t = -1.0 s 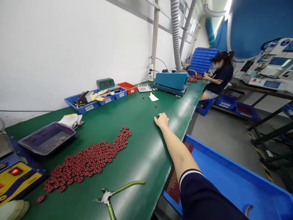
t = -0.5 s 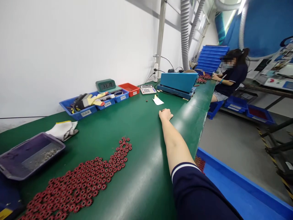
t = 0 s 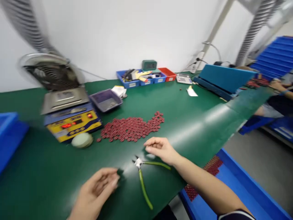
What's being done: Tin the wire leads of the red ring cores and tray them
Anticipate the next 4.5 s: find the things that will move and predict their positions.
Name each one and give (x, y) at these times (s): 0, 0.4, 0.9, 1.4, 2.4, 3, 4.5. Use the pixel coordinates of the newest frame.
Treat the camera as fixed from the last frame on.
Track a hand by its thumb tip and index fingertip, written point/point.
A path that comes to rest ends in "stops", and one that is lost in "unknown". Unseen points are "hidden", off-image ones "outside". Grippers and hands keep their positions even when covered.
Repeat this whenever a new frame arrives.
small wire-wound ring core: (177, 113) (152, 132) (65, 195) (69, 193) (76, 194) stops
left hand: (119, 184)/(118, 177) (83, 192)/(87, 188) (81, 188)/(84, 185) (84, 187)/(88, 183) (89, 188)/(95, 184) stops
right hand: (146, 149)/(144, 145) (80, 206)/(77, 194) (86, 189)/(90, 183) (89, 184)/(94, 186) (98, 182)/(94, 185) (96, 187)/(92, 186) (100, 188)/(93, 189)

